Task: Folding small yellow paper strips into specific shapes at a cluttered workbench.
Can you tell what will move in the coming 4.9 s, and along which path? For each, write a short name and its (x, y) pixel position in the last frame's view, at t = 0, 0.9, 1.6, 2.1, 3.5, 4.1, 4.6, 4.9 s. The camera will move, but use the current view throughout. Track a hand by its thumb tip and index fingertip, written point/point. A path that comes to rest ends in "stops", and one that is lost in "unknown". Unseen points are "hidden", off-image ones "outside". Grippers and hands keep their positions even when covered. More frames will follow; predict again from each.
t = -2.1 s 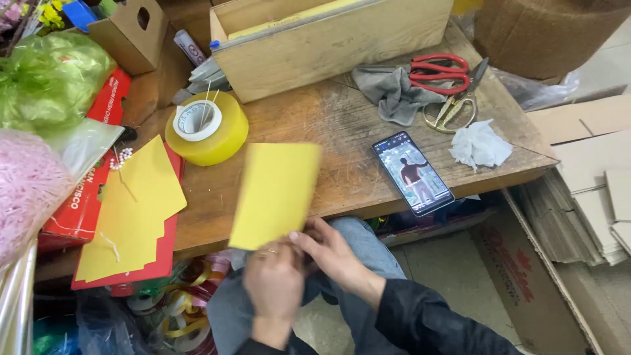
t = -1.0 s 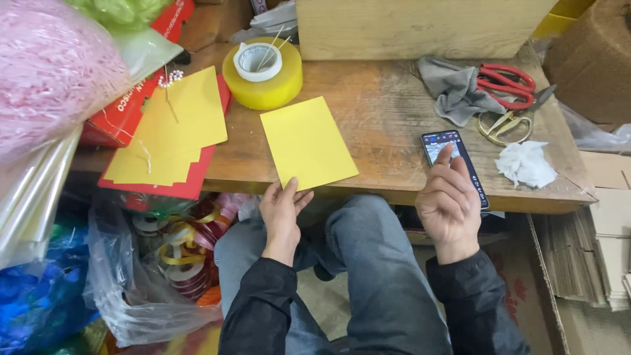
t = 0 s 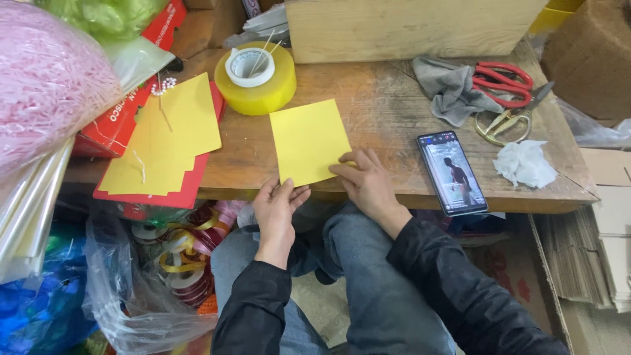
yellow paper sheet: (312, 143) (321, 144) (317, 142) (329, 142) (341, 128) (333, 137) stops
left hand: (292, 176)/(283, 170) (313, 197)/(306, 183) (314, 192)/(309, 185) (316, 185)/(312, 183) (360, 195)/(337, 166) (332, 180)/(331, 178) (331, 178)/(329, 178) (333, 176)/(322, 162)
right hand: (340, 175)/(333, 170) (325, 236)/(328, 191) (344, 193)/(342, 180) (356, 185)/(352, 178) (364, 178)/(361, 161) (362, 179)/(361, 171) (357, 169)/(359, 169) (356, 167)/(358, 166)

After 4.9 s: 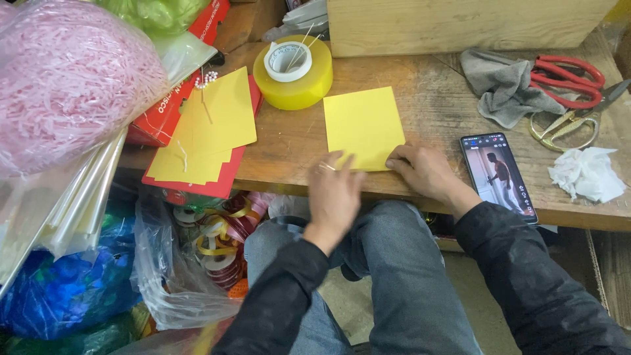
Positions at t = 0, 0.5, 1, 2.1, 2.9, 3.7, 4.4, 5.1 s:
yellow paper sheet: (364, 129) (364, 131) (364, 130) (366, 128) (365, 128) (367, 130) (356, 152) (373, 139)
left hand: (364, 172)/(354, 157) (406, 209)/(380, 170) (394, 211)/(379, 170) (394, 208)/(381, 171) (400, 206)/(387, 166) (371, 215)/(330, 174) (350, 185)/(350, 192) (355, 185)/(356, 176)
right hand: (389, 164)/(391, 163) (394, 166)/(392, 159) (381, 201)/(386, 173) (374, 202)/(385, 163) (388, 198)/(397, 162) (391, 193)/(418, 157) (389, 217)/(387, 188) (404, 181)/(398, 173)

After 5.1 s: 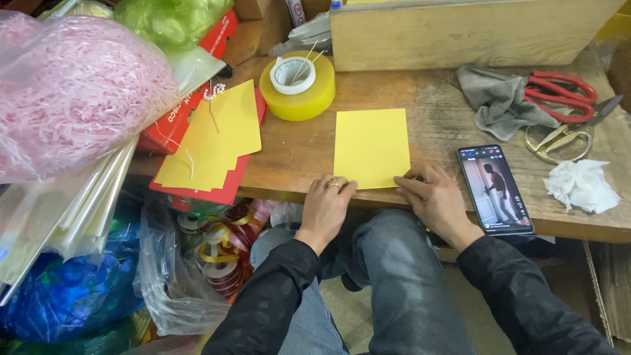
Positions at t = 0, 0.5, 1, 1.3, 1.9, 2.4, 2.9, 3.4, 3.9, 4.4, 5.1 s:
yellow paper sheet: (372, 149) (370, 146) (370, 146) (370, 145) (370, 145) (372, 145) (371, 147) (358, 165) (370, 132) (356, 154) (376, 153)
left hand: (355, 193)/(356, 185) (352, 179)/(359, 176) (361, 186)/(366, 180) (382, 203)/(369, 179) (378, 210)/(368, 181) (381, 209)/(370, 182) (359, 204)/(343, 185) (337, 198)/(339, 211) (357, 173)/(356, 169) (360, 194)/(361, 192) (359, 189)/(362, 186)
right hand: (401, 190)/(396, 182) (392, 178)/(395, 173) (392, 180)/(394, 173) (394, 180)/(395, 174) (376, 198)/(375, 183) (412, 197)/(412, 182) (410, 198)/(411, 184) (394, 220)/(392, 206) (415, 194)/(416, 167) (396, 196)/(400, 185) (403, 184)/(404, 178)

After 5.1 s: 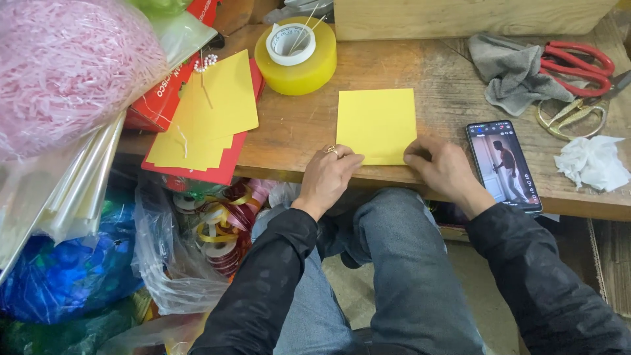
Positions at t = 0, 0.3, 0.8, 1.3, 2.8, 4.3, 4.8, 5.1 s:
left hand: (359, 164)/(362, 162) (361, 165)/(363, 164) (369, 175)/(366, 159) (379, 188)/(371, 159) (359, 192)/(327, 181) (361, 169)/(366, 167) (363, 164)/(364, 162) (362, 166)/(362, 165)
right hand: (405, 159)/(406, 153) (405, 163)/(408, 156) (400, 169)/(391, 161) (387, 182)/(381, 162) (415, 186)/(409, 167) (409, 171)/(407, 165) (404, 159)/(404, 152) (404, 159)/(405, 151)

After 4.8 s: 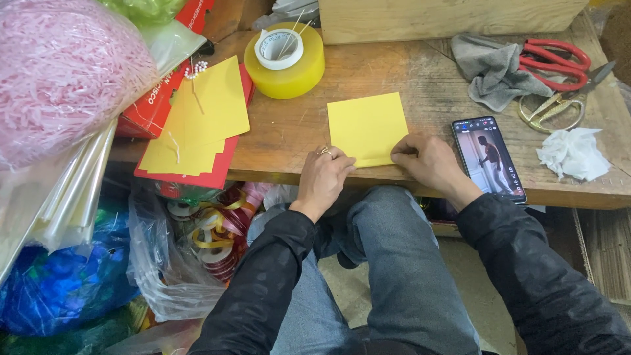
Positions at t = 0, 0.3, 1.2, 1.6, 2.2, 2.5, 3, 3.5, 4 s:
yellow paper sheet: (368, 130) (368, 130) (369, 130) (369, 131) (371, 131) (348, 153) (363, 117) (365, 138) (369, 135)
left hand: (354, 166)/(355, 164) (353, 168)/(353, 167) (354, 181)/(354, 164) (390, 186)/(397, 168) (335, 201)/(330, 168) (353, 171)/(351, 180) (355, 160)/(355, 133) (355, 178)/(358, 168) (355, 168)/(359, 165)
right hand: (393, 159)/(394, 153) (394, 159)/(394, 152) (401, 178)/(397, 165) (408, 180)/(408, 164) (410, 179)/(412, 162) (395, 194)/(392, 182) (383, 170)/(369, 154) (390, 180)/(388, 170) (392, 164)/(393, 158)

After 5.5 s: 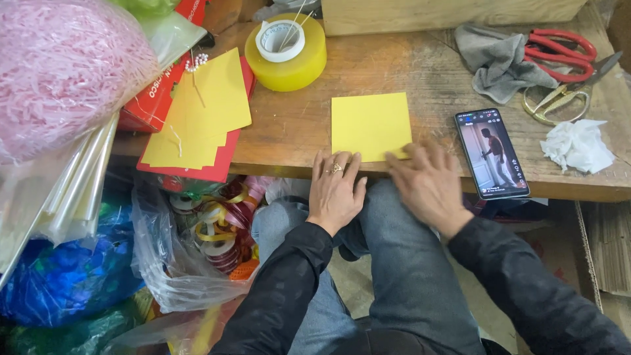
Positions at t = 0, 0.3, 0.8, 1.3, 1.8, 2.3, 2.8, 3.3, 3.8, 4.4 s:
yellow paper sheet: (371, 126) (371, 127) (371, 127) (370, 133) (340, 122) (376, 125) (375, 135) (374, 132) stops
left hand: (366, 179)/(359, 156) (374, 183)/(372, 158) (346, 184)/(351, 157) (350, 188)/(317, 168) (344, 156)/(306, 139) (360, 164)/(364, 145) (364, 170)/(363, 166) (355, 163)/(356, 159) stops
right hand: (392, 172)/(387, 158) (405, 173)/(405, 161) (409, 172)/(406, 157) (411, 173)/(408, 163) (419, 168)/(413, 148) (415, 157)/(399, 150) (399, 170)/(400, 164) (399, 157)/(399, 151) (400, 159)/(399, 151) (370, 174)/(368, 161)

